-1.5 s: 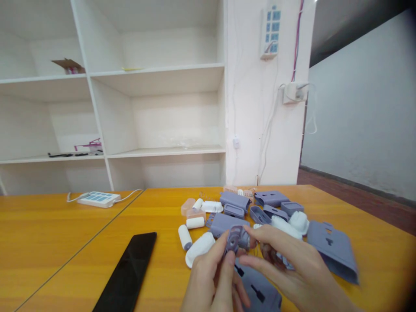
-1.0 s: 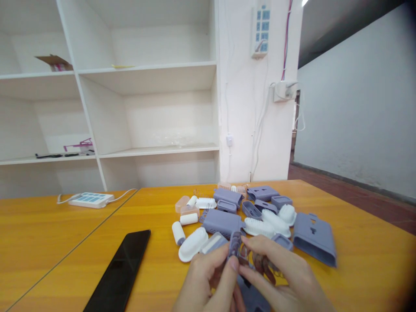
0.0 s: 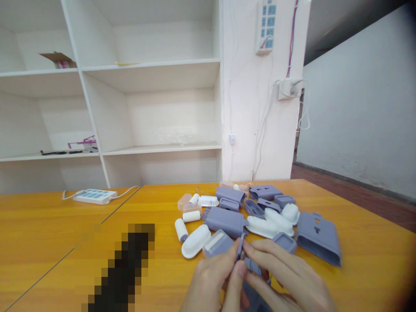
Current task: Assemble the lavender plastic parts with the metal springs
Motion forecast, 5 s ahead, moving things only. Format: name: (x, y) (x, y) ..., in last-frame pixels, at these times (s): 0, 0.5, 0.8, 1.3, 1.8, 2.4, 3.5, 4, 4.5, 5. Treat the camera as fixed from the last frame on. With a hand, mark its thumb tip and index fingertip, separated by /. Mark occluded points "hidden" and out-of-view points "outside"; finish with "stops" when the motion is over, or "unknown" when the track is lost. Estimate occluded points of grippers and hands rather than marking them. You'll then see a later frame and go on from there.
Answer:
small lavender oval plastic plate: (240, 248) (238, 247) (238, 247) (241, 246) (235, 243) (237, 243) (244, 242) (247, 250) (246, 256) (241, 267)
metal coil spring: (270, 276) (262, 275) (262, 276) (273, 277) (273, 276) (264, 272) (271, 270) (275, 274) (275, 296) (257, 292)
left hand: (244, 263)/(249, 244) (243, 258)/(251, 269) (241, 257)/(247, 282) (244, 260)/(254, 256) (243, 246)/(255, 254) (248, 252)/(253, 248) (240, 263)/(248, 239) (238, 274)/(250, 250) (239, 280)/(249, 271) (254, 274)/(246, 300)
right hand: (255, 273)/(246, 252) (250, 273)/(240, 252) (251, 270)/(242, 255) (251, 270)/(248, 258) (237, 271)/(244, 245) (251, 278)/(246, 262) (254, 272)/(250, 254) (251, 267)/(254, 265) (247, 258)/(256, 257) (252, 258)/(252, 259)

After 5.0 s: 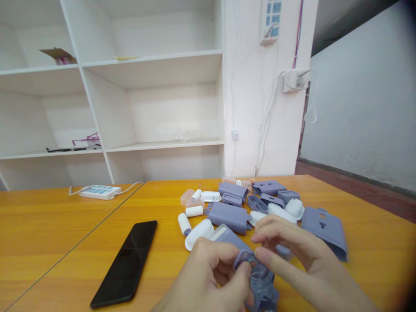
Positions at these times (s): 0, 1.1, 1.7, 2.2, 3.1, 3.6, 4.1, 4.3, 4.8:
metal coil spring: (261, 284) (267, 285) (260, 286) (264, 288) (268, 300) (282, 305) (290, 309) stops
left hand: (258, 267)/(250, 291) (262, 260)/(264, 292) (260, 253)/(253, 290) (261, 259)/(265, 300) (242, 265)/(251, 260) (250, 269)/(262, 258) (243, 265)/(263, 259) (246, 267)/(263, 262) (244, 265)/(259, 267)
right hand: (256, 251)/(256, 252) (254, 260)/(259, 277) (253, 266)/(249, 272) (258, 263)/(254, 271) (254, 257)/(248, 250) (256, 254)/(245, 240) (257, 257)/(246, 243) (256, 260)/(244, 246) (256, 259)/(240, 238)

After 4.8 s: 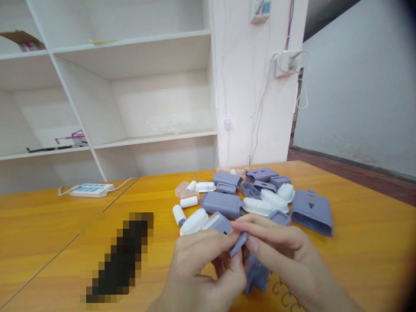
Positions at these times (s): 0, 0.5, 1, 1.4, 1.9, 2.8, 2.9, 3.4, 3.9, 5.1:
small lavender oval plastic plate: (239, 244) (240, 248) (238, 242) (236, 237) (233, 232) stops
metal coil spring: (278, 288) (276, 290) (271, 284) (263, 276) (261, 276) (256, 277) (262, 276) (260, 284) (278, 284) (261, 267)
left hand: (234, 249)/(248, 249) (232, 254)/(234, 268) (239, 250)/(233, 266) (240, 241)/(231, 259) (237, 234)/(233, 255) (237, 228)/(240, 257) (238, 229)/(240, 255) (245, 234)/(237, 256) (246, 228)/(246, 255) (240, 229)/(241, 258)
right hand: (244, 243)/(229, 223) (246, 241)/(233, 231) (245, 231)/(232, 251) (246, 228)/(243, 257) (248, 234)/(247, 235) (242, 237)/(247, 235) (244, 236)/(247, 239) (252, 238)/(252, 250) (247, 237)/(244, 239) (251, 241)/(251, 235)

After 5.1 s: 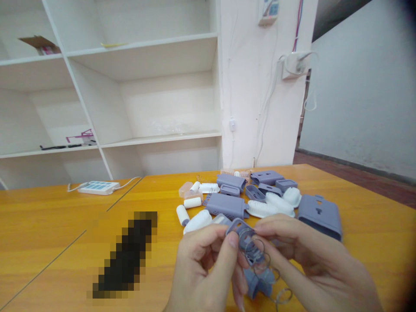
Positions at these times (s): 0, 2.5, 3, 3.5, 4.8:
small lavender oval plastic plate: (240, 233) (232, 223) hidden hidden (234, 226)
metal coil spring: (268, 271) (273, 251) (284, 249) (272, 254) (264, 251)
left hand: (246, 232)/(247, 261) (225, 230)/(242, 229) unknown
right hand: (257, 245)/(257, 239) (248, 243)/(251, 252) (257, 244)/(262, 255) (259, 253)/(258, 258) (254, 253)/(248, 238)

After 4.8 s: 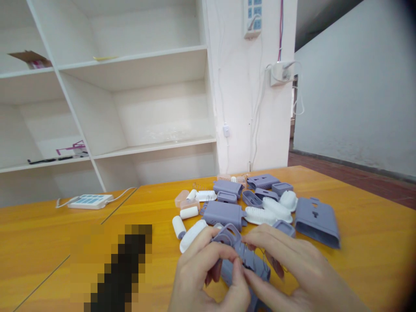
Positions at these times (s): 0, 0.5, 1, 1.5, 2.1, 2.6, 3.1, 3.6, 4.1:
small lavender oval plastic plate: (229, 238) (230, 239) (238, 246) (236, 246) (240, 247) (244, 252) (243, 260) (243, 259) (248, 252)
metal coil spring: (261, 264) (264, 252) (265, 272) (258, 267) (264, 270) (269, 265) (271, 266) (269, 266) (276, 266)
left hand: (232, 265)/(239, 270) (227, 244)/(232, 228) (231, 266)/(238, 227) (237, 256)/(243, 226) (242, 260)/(244, 229) (241, 262)/(249, 233) (241, 276)/(249, 232) (237, 286)/(248, 237) (233, 278)/(250, 237)
right hand: (252, 266)/(244, 251) (240, 253)/(236, 233) (246, 270)/(239, 257) (232, 260)/(228, 239) (248, 267)/(242, 266) (234, 262)/(240, 265) (236, 264)/(235, 272) (237, 267)/(243, 280) (239, 266)/(236, 276)

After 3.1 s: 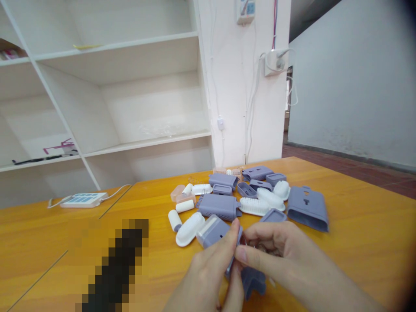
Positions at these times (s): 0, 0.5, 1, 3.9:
small lavender oval plastic plate: (235, 248) (236, 247) (241, 240) (230, 234)
metal coil spring: (262, 252) (261, 252) (266, 251) (230, 255)
left hand: (234, 263)/(242, 221) (230, 272)/(241, 226) (227, 265)/(242, 226) (224, 227)/(227, 235)
right hand: (228, 252)/(228, 260) (229, 254)/(235, 266) (231, 253)/(228, 263) unknown

